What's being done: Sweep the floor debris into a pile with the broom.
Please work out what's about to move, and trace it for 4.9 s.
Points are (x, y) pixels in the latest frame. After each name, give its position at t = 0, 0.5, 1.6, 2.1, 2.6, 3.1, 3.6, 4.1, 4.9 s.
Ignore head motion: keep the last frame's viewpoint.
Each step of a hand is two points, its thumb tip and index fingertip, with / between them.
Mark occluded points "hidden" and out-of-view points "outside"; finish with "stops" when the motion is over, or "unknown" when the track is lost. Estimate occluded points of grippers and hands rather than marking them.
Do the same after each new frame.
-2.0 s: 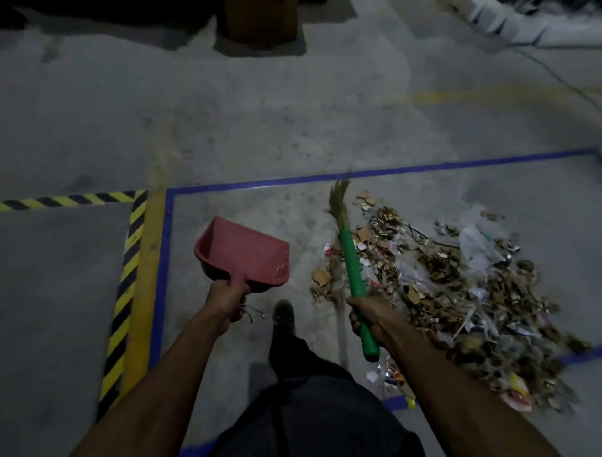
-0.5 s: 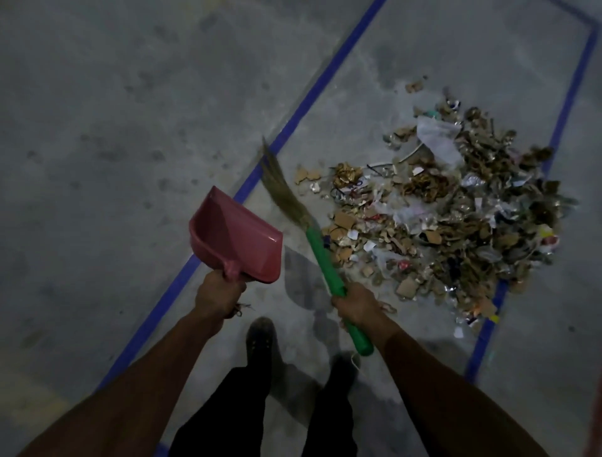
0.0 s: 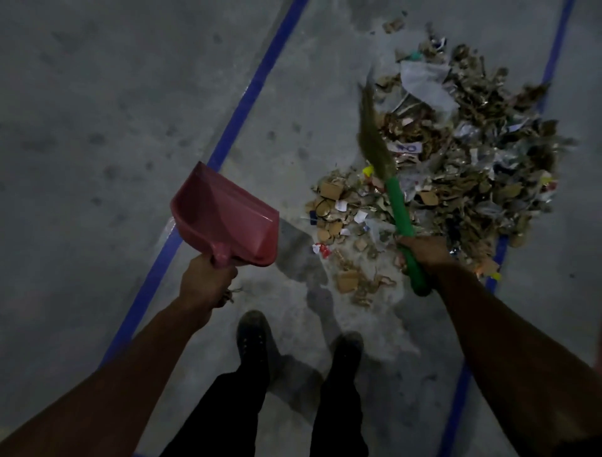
red plastic dustpan: (226, 220) (244, 222) (334, 302) (410, 310) (433, 325) (437, 425) outside outside outside
grass broom with green handle: (392, 184) (348, 214) (410, 314) (503, 227) (564, 221) (533, 364) (485, 386) (505, 428) outside
pile of cardboard and plastic scraps: (451, 165) (491, 159) outside (580, 187) outside outside outside outside outside
left hand: (230, 271)/(232, 267) (246, 279)/(249, 271) (348, 361)/(341, 362) (424, 369)/(420, 365) (446, 383)/(450, 386) outside outside outside outside
right hand: (398, 242)/(400, 246) (366, 329)/(365, 326) (471, 405)/(473, 405) (529, 285)/(532, 289) (575, 306)/(571, 306) outside outside/(531, 450) outside outside

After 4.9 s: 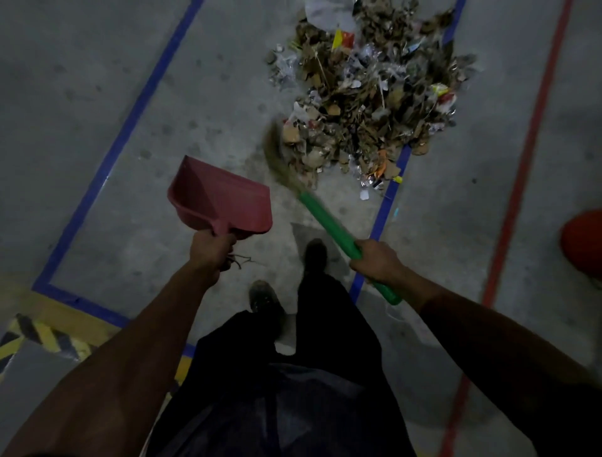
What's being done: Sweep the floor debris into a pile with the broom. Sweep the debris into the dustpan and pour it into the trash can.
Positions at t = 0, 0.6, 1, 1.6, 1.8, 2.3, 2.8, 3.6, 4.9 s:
red plastic dustpan: (220, 200) (306, 169) (325, 150) (345, 156) (347, 178) (401, 183) (522, 150) outside outside
grass broom with green handle: (307, 198) (382, 125) (397, 95) (448, 102) (475, 109) (544, 139) outside outside outside
pile of cardboard and plastic scraps: (372, 90) (417, 53) (419, 42) (457, 54) (469, 78) (374, 74) stops
left hand: (233, 241)/(232, 242) (320, 202)/(322, 204) (338, 184)/(342, 183) (356, 197)/(358, 197) (358, 217)/(360, 220) (418, 226)/(406, 227) (529, 170)/(536, 173) outside outside
right hand: (351, 265)/(356, 258) (410, 167)/(415, 167) (422, 136)/(425, 137) (471, 161)/(472, 156) (495, 185)/(494, 173) (554, 238)/(555, 216) outside outside outside

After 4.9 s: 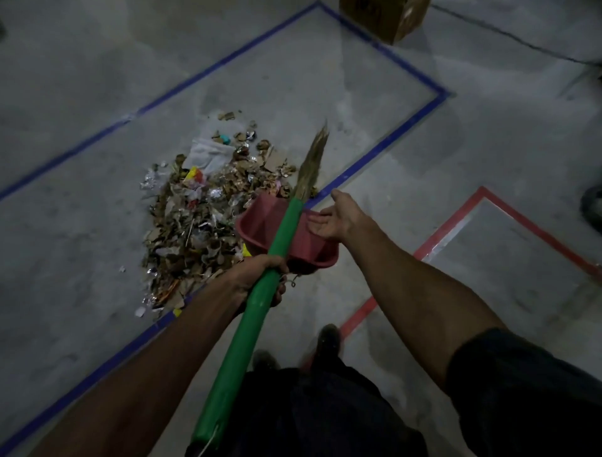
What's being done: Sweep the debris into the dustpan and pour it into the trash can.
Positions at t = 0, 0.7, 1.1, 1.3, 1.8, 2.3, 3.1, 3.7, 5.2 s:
red plastic dustpan: (280, 235) (262, 229) (199, 264) (154, 286) (53, 292) outside outside (52, 312) (51, 368)
grass broom with green handle: (295, 205) (293, 196) (290, 199) (268, 235) (204, 271) (133, 242) (56, 314) (141, 345) (151, 373)
pile of cardboard and plastic scraps: (212, 217) (212, 217) (212, 217) (212, 217) (212, 217) (212, 217) (212, 217) (207, 239) (174, 270)
left hand: (287, 275)/(285, 275) (281, 258)/(276, 274) (215, 300)/(211, 296) (172, 329)/(169, 319) (73, 345)/(77, 331) outside outside (48, 333)/(51, 333) (47, 390)/(47, 393)
right hand: (325, 188)/(313, 214) (291, 186)/(286, 197) (281, 193)/(282, 204) (260, 232)/(264, 244) (193, 267)/(204, 277) (117, 235)/(135, 244) (45, 303)/(68, 310) (136, 342)/(145, 349) (144, 371)/(157, 378)

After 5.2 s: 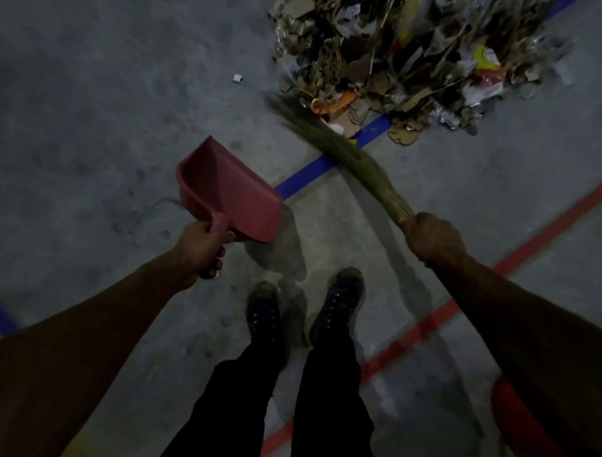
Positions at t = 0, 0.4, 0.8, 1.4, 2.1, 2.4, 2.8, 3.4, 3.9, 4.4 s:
red plastic dustpan: (229, 192) (242, 186) (243, 174) (262, 150) (302, 103) (320, 75) (328, 54) (320, 63) (322, 58) (324, 57)
grass broom with green handle: (411, 224) (391, 250) (406, 196) (407, 156) (422, 82) (442, 27) (439, 23) (441, 15) (406, 56) (402, 59)
pile of cardboard and plastic scraps: (409, 52) (415, 30) outside outside outside outside outside outside outside outside
left hand: (232, 232)/(230, 236) (234, 205)/(236, 231) (236, 196)/(239, 217) (248, 188)/(243, 201) (292, 134)/(284, 143) (314, 95)/(305, 104) (322, 71)/(313, 79) (302, 84)/(292, 84) (308, 74)/(297, 73) (303, 76)/(298, 72)
right hand: (402, 218)/(414, 234) (379, 243)/(390, 254) (396, 183)/(395, 197) (400, 137)/(395, 146) (416, 64)/(415, 68) (435, 16)/outside (429, 20)/(438, 19) (430, 11)/(441, 7) (397, 58)/(402, 46) (394, 62)/(399, 50)

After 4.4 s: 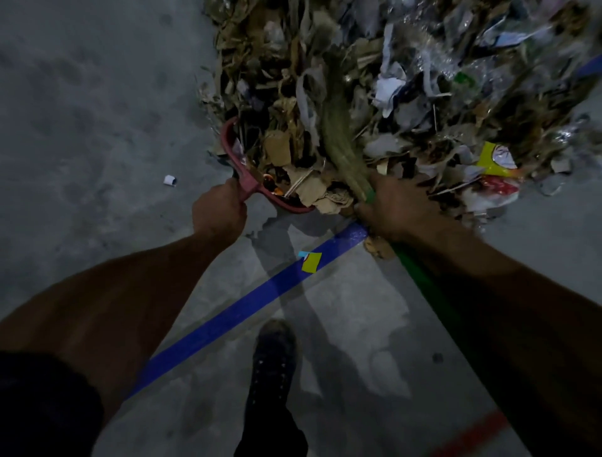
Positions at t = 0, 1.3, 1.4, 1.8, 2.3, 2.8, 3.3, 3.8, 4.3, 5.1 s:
red plastic dustpan: (268, 172) hidden hidden hidden hidden hidden outside outside outside hidden
grass broom with green handle: (368, 196) hidden hidden hidden hidden hidden outside outside outside hidden
pile of cardboard and plastic scraps: (400, 94) (386, 83) stops

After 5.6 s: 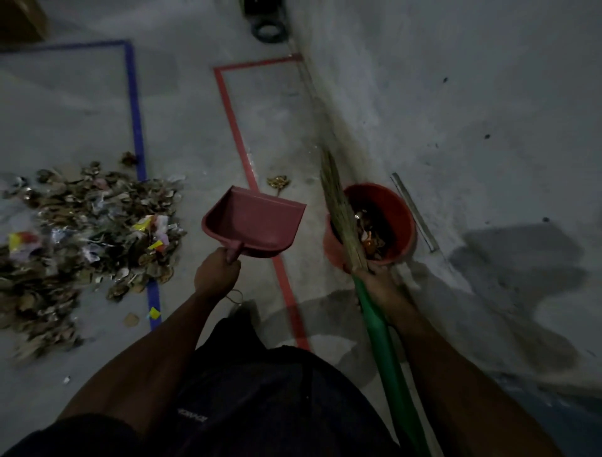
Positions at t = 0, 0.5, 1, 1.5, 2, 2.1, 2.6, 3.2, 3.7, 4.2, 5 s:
red plastic dustpan: (253, 222) (197, 164) (230, 161) (237, 186) (210, 215) (205, 218) (184, 250) (175, 254) (141, 303) (127, 336) (113, 371)
grass broom with green handle: (360, 276) (300, 200) (308, 172) (310, 191) (256, 201) (261, 194) (225, 212) (250, 235) (206, 250) (182, 293) (148, 304)
small brown clump of scraps: (278, 183) (278, 183) (278, 183) (278, 183) (218, 182) (212, 180) (186, 191) (169, 196) stops
left hand: (235, 262)/(232, 260) (181, 207)/(175, 205) (224, 194)/(217, 190) (239, 210)/(230, 209) (223, 234)/(224, 233) (220, 237)/(221, 236) (203, 267)/(205, 266) (192, 273)/(193, 273) (163, 319)/(161, 321) (150, 350)/(146, 352) (141, 379)/(132, 386)
right hand: (355, 269)/(351, 265) (289, 201)/(293, 199) (303, 171)/(304, 171) (301, 186)/(307, 190) (254, 203)/(252, 202) (257, 197)/(256, 195) (218, 216)/(220, 214) (245, 240)/(245, 240) (201, 254)/(202, 255) (175, 296)/(178, 298) (143, 312)/(138, 304)

